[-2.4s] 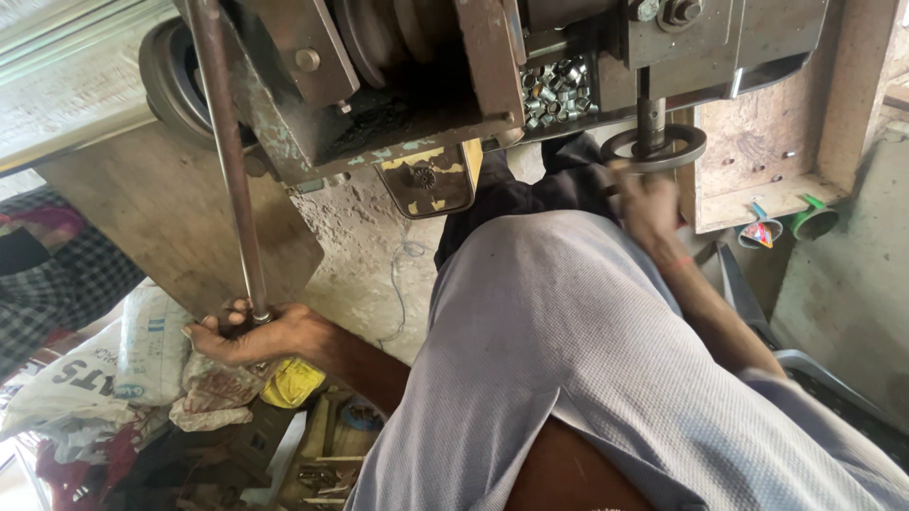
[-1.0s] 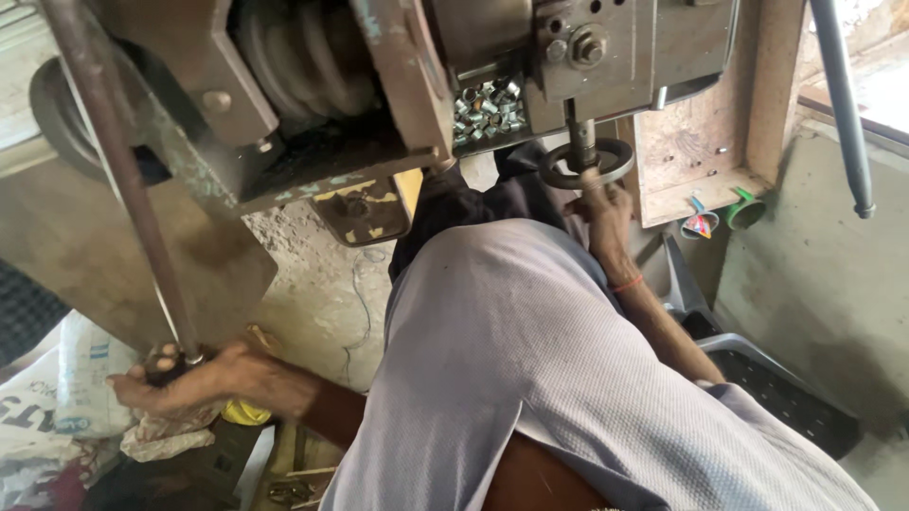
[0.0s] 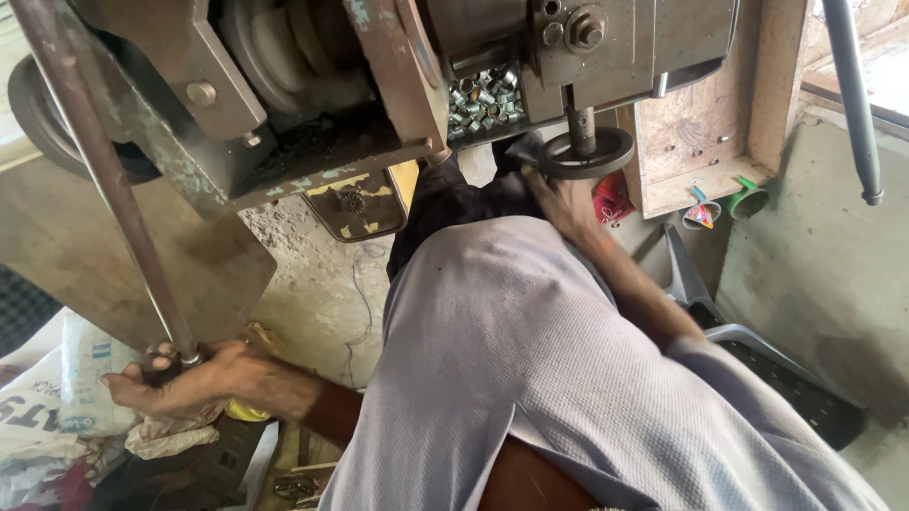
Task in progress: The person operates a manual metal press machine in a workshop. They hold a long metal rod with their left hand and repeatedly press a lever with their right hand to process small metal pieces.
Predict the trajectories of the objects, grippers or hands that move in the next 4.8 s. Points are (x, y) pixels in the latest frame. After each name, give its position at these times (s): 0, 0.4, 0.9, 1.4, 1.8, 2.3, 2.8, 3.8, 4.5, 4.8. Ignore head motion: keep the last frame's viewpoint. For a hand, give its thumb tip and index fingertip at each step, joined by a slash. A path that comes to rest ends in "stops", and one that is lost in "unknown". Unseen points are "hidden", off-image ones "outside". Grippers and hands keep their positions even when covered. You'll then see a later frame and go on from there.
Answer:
long metal lever rod with knob: (116, 192) (117, 189) (115, 189) (126, 191) (126, 195) (129, 194) (136, 193) (128, 189) (132, 191) (136, 191)
left hand: (103, 384)/(141, 380) (106, 384)/(141, 378) (98, 388)/(130, 378) (108, 386)/(133, 376) (108, 388)/(134, 379) (106, 382)/(139, 378) (133, 384)/(159, 377) (108, 384)/(139, 377) stops
right hand: (537, 169)/(543, 167) (567, 187)/(558, 176) (570, 177)/(565, 163) (618, 152)/(589, 169) (658, 134)/(611, 160) (552, 166)/(552, 156) (585, 160)/(577, 147) (659, 139)/(607, 154) (538, 168)/(540, 169) (583, 186)/(572, 184)

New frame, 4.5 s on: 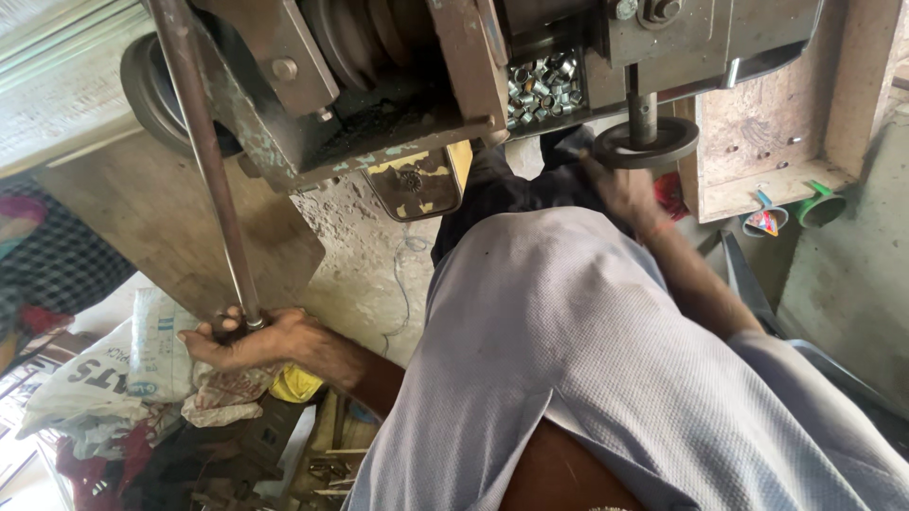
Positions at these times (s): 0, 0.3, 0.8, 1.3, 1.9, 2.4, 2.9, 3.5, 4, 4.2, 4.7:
right hand: (592, 160)/(594, 162) (638, 180)/(626, 179) (599, 171)/(598, 181) (640, 151)/(625, 172) (745, 125)/(692, 168) (675, 149)/(667, 148) (627, 155)/(625, 146) (629, 149)/(621, 172) (741, 119)/(683, 148) (651, 153)/(637, 168) (628, 187)/(622, 195)

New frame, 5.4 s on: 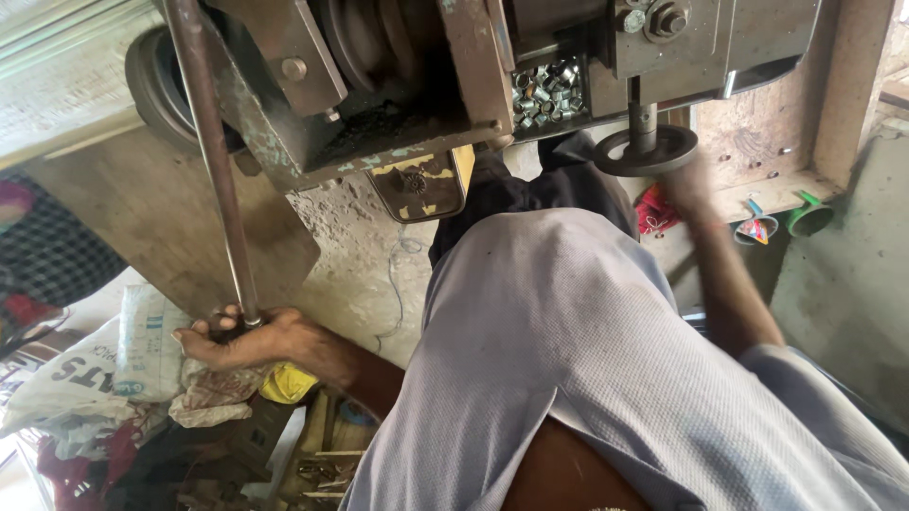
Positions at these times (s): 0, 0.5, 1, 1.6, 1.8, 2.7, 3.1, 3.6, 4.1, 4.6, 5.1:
right hand: (649, 154)/(641, 151) (726, 137)/(669, 144) (618, 163)/(611, 186) (621, 166)/(620, 166) (619, 162)/(619, 156) (727, 136)/(670, 143) (699, 150)/(652, 174) (652, 178)/(635, 187) (604, 173)/(606, 174) (623, 166)/(614, 185) (736, 130)/(677, 156)

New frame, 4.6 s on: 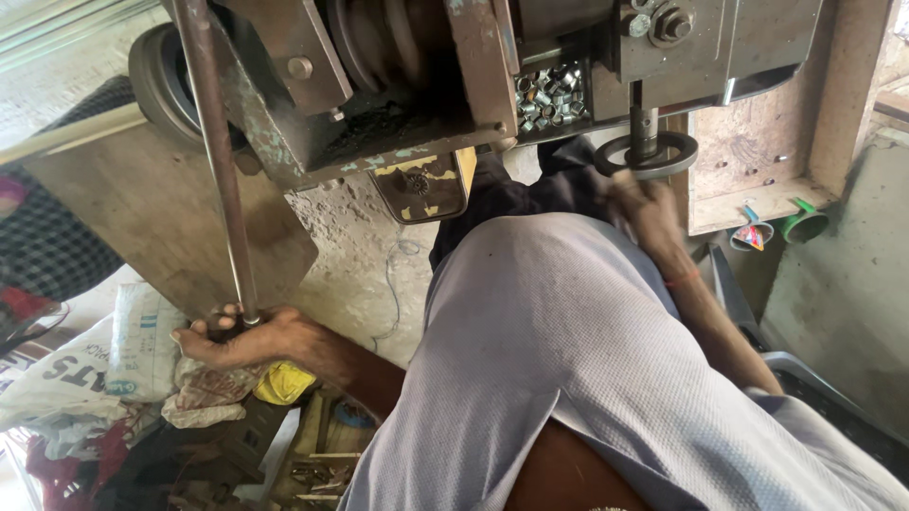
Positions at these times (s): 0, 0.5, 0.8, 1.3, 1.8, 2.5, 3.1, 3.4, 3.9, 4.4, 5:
right hand: (621, 170)/(611, 189) (731, 136)/(673, 162) (613, 166)/(613, 189) (609, 192)/(606, 187) (637, 180)/(635, 161) (726, 140)/(668, 150) (599, 170)/(600, 176) (654, 178)/(642, 177) (607, 176)/(611, 177) (629, 165)/(618, 174) (730, 142)/(677, 150)

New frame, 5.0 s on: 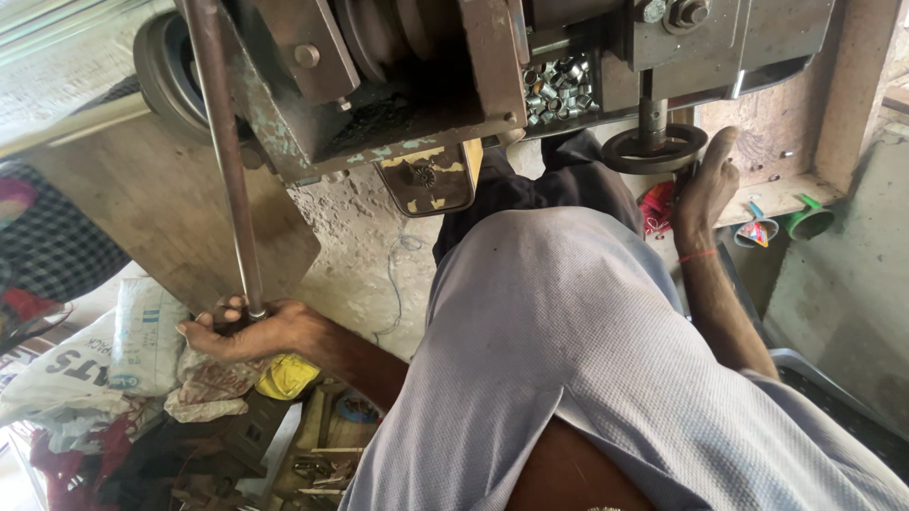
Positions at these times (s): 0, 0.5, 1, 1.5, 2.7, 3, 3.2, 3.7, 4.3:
right hand: (738, 139)/(684, 147) (679, 167)/(667, 172) (629, 168)/(622, 152) (610, 172)/(614, 169) (679, 167)/(663, 172) (632, 157)/(626, 149) (625, 165)/(620, 156) (612, 166)/(612, 174) (745, 130)/(681, 147)

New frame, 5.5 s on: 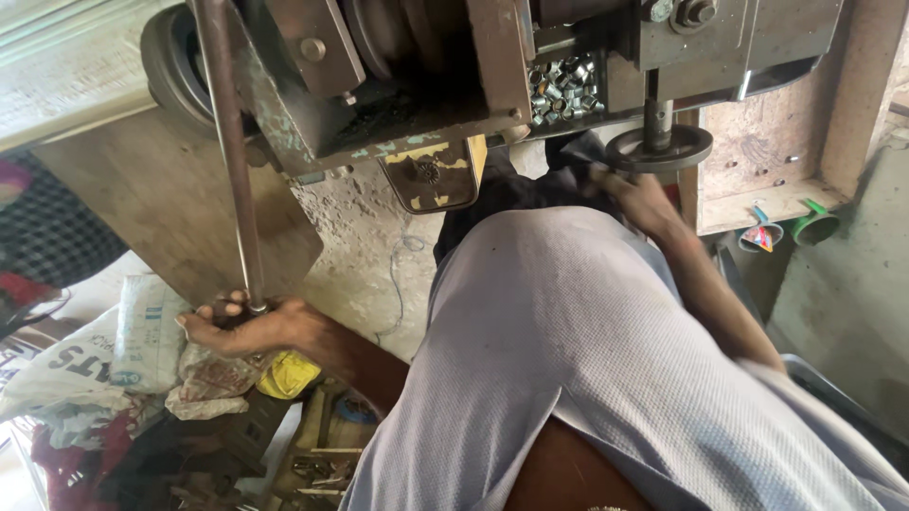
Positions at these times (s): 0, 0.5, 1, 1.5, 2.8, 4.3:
right hand: (624, 179)/(617, 187) (672, 149)/(647, 176) (751, 130)/(688, 146) (666, 154)/(659, 156) (715, 146)/(672, 143) (645, 160)/(639, 150)

